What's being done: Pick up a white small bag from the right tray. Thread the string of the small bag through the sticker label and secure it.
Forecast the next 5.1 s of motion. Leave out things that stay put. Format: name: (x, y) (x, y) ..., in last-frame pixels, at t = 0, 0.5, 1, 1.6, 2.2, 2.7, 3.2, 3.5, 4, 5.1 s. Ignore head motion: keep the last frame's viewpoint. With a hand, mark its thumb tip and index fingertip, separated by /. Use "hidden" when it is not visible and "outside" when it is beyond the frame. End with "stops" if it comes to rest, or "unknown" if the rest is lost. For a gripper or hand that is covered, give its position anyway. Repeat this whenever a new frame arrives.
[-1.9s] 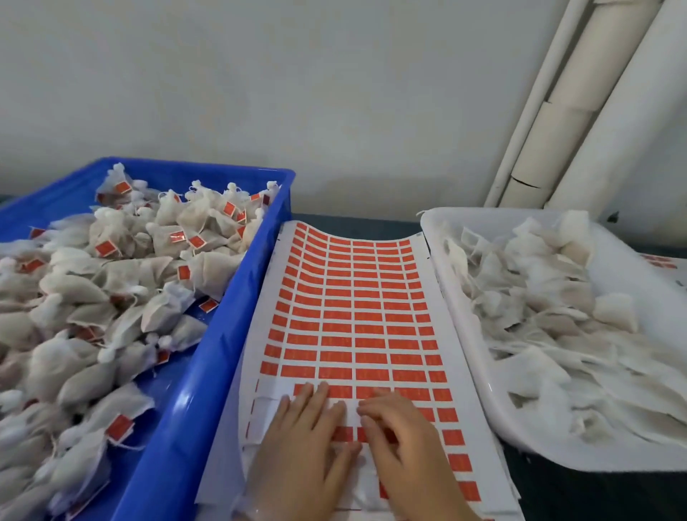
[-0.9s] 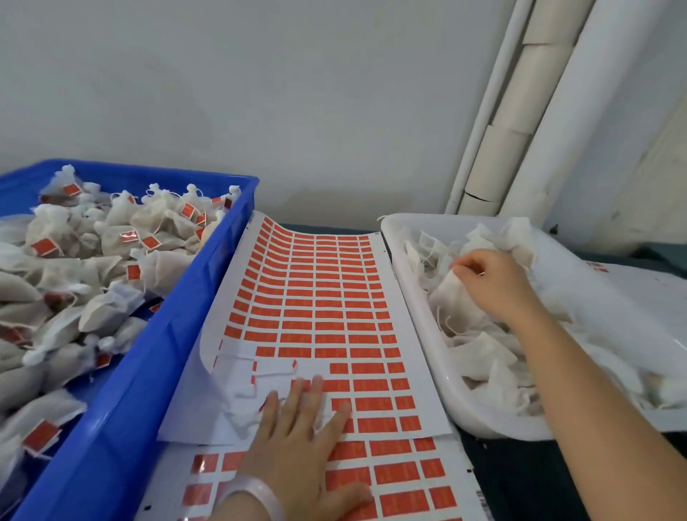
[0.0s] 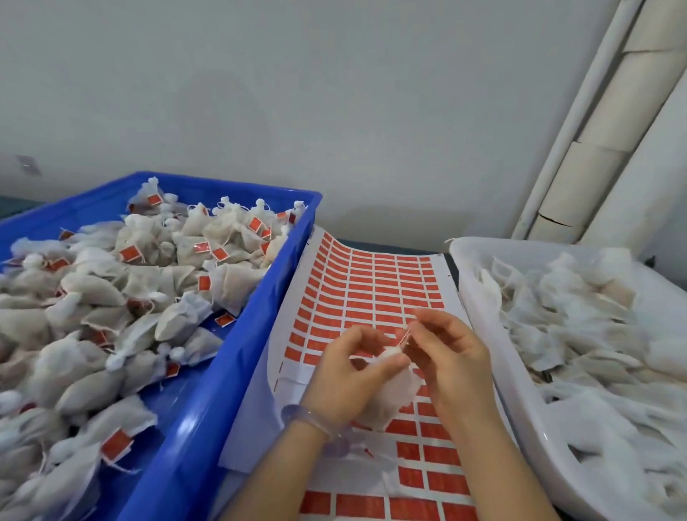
small white drawstring bag: (389, 395) (376, 409) (329, 357) (370, 405) (386, 398) (403, 385) (379, 387) (370, 393) (389, 387) (392, 385)
left hand: (408, 349)/(396, 333) (397, 364)/(402, 376) (317, 305)/(327, 308) (393, 358)/(399, 357) (413, 358)/(414, 354) (417, 341)/(423, 344) (388, 346)/(391, 335) (368, 333)/(377, 343) (380, 380)/(385, 371) (396, 394)/(433, 365)
right hand: (412, 322)/(410, 313) (423, 306)/(425, 314) (431, 329)/(427, 333) (378, 342)/(376, 355) (410, 338)/(398, 340) (413, 333)/(406, 331) (393, 320)/(385, 333) (397, 346)/(382, 351) (395, 349)/(381, 346) (393, 343)/(389, 346)

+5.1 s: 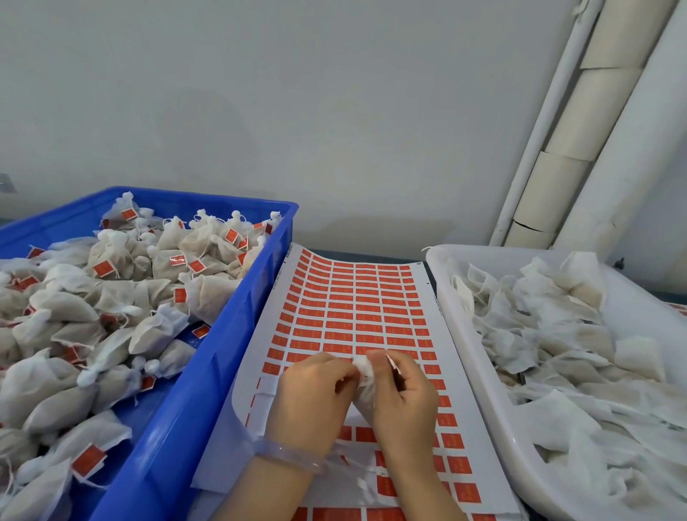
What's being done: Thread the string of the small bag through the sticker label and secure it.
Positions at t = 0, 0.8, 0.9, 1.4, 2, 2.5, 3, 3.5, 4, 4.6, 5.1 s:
small white drawstring bag: (365, 392) (355, 402) (359, 411) (357, 413) (358, 416) (361, 415) (350, 408) (353, 414) (346, 409) (350, 408) (345, 413)
left hand: (365, 400)/(401, 370) (352, 358)/(367, 370) (359, 365)/(368, 382) (365, 373)/(371, 379) (363, 367)/(378, 378) (371, 371)/(379, 384) (352, 360)/(371, 365) (360, 362)/(364, 373) (351, 363)/(352, 359) (350, 361)/(352, 367) (340, 365)/(353, 363)
right hand: (368, 350)/(364, 354) (364, 365)/(360, 357) (366, 366)/(362, 359) (367, 358)/(363, 362) (370, 357)/(361, 356) (368, 356)/(365, 362) (354, 372)/(347, 368) (355, 374)/(370, 360) (349, 383)/(370, 377) (347, 373)/(364, 381) (340, 378)/(342, 365)

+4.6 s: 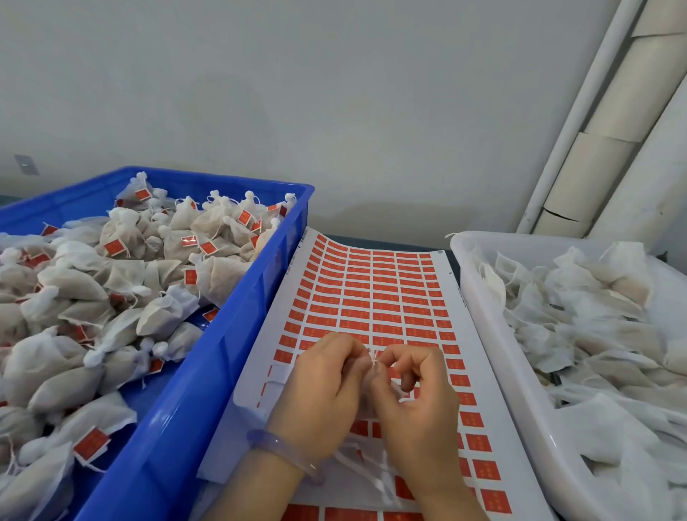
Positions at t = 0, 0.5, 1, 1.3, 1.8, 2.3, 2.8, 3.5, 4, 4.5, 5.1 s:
small white drawstring bag: (367, 402) (362, 407) (369, 405) (377, 417) (378, 420) (383, 422) (383, 424) (387, 419) (371, 424) (380, 411) (366, 405)
left hand: (368, 351)/(370, 358) (357, 354)/(371, 353) (367, 357)/(381, 363) (387, 387)/(381, 366) (381, 403)/(379, 367) (376, 403)/(370, 364) (378, 381)/(377, 384) (379, 385)/(386, 394) (386, 382)/(389, 395) (393, 388)/(401, 377) (372, 384)/(371, 381)
right hand: (365, 364)/(384, 374) (358, 369)/(361, 355) (378, 358)/(374, 361) (390, 354)/(383, 363) (380, 368)/(375, 371) (376, 362)/(376, 375) (388, 362)/(383, 369) (405, 355)/(398, 363) (408, 350)/(394, 358) (397, 354)/(377, 349) (374, 364)/(354, 374)

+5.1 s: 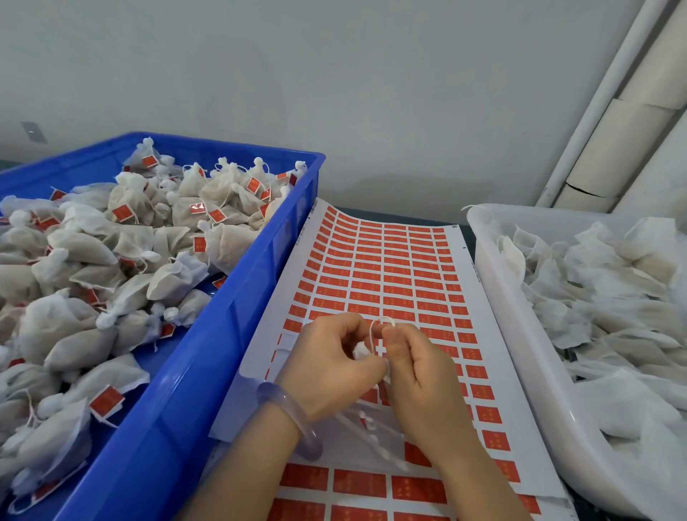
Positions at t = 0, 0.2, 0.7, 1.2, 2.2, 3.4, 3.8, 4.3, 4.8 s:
small white drawstring bag: (378, 374) (378, 375) (377, 383) (389, 392) (365, 346) (309, 330) (310, 334) (312, 335) (327, 396)
red sticker label: hidden hidden hidden hidden hidden (378, 397) (378, 397) (378, 397) (381, 383)
left hand: (383, 354)/(383, 351) (389, 356)/(390, 348) (385, 365)/(386, 360) (391, 360)/(394, 370) (350, 304)/(361, 308) (316, 291)/(326, 302) (320, 290)/(329, 302) (323, 292)/(334, 301) (378, 352)/(359, 373)
right hand: (387, 332)/(366, 342) (381, 337)/(365, 346) (375, 341)/(371, 344) (404, 330)/(397, 335) (427, 313)/(405, 313) (344, 399)/(357, 397) (365, 416)/(364, 389) (358, 384)/(354, 386) (364, 385)/(359, 388)

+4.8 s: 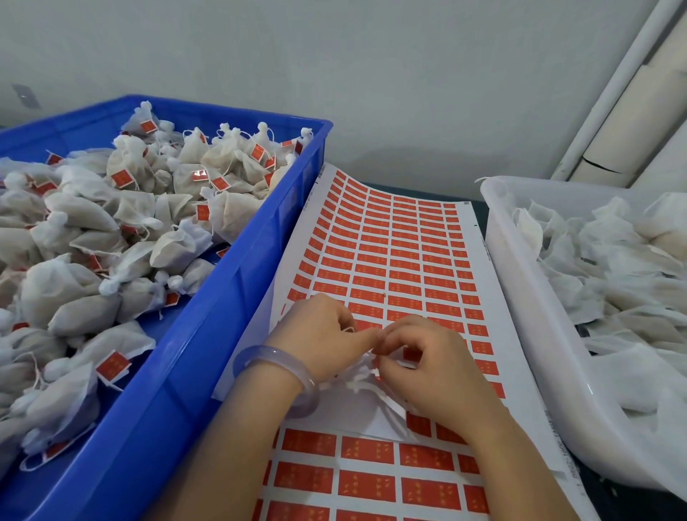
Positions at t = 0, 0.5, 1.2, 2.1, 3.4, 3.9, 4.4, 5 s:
small white drawstring bag: (335, 365) (332, 372) (332, 378) (331, 379) (323, 299) (371, 325) (388, 331) (396, 362)
red sticker label: (393, 351) (391, 350) (383, 357) (390, 354) (422, 325) (456, 293) (464, 280) (417, 310)
left hand: (386, 323)/(367, 344) (370, 329)/(368, 349) (378, 326)/(379, 340) (383, 340)/(384, 345) (310, 256)/(334, 229) (389, 295)/(406, 296) (394, 291)/(410, 275) (410, 331)/(433, 280)
right hand: (372, 355)/(367, 358) (374, 355)/(373, 359) (369, 370)/(355, 373) (374, 349)/(381, 322) (428, 303)/(420, 304) (470, 288)/(460, 266) (462, 294)/(450, 279) (424, 316)/(404, 296)

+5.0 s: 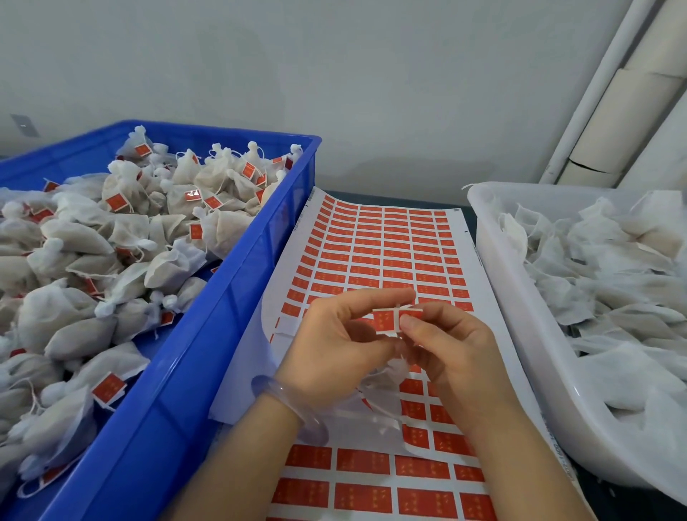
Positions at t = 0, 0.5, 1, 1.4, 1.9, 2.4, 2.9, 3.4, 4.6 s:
red sticker label: (396, 320) (397, 320) (403, 322) (404, 310) (401, 309) (409, 308) (403, 302) (405, 306) (399, 311)
left hand: (400, 339)/(419, 289) (407, 337)/(420, 289) (411, 334)/(414, 277) (399, 311)/(404, 307) (399, 304)/(403, 302) (400, 311)/(399, 298) (396, 306)/(400, 291) (398, 308)/(403, 293) (397, 307)/(405, 298)
right hand: (410, 325)/(391, 306) (402, 327)/(388, 310) (397, 314)/(391, 311) (408, 322)/(388, 311) (407, 321)/(386, 305) (411, 317)/(393, 299) (412, 312)/(410, 296) (420, 310)/(413, 300) (412, 311)/(404, 302)

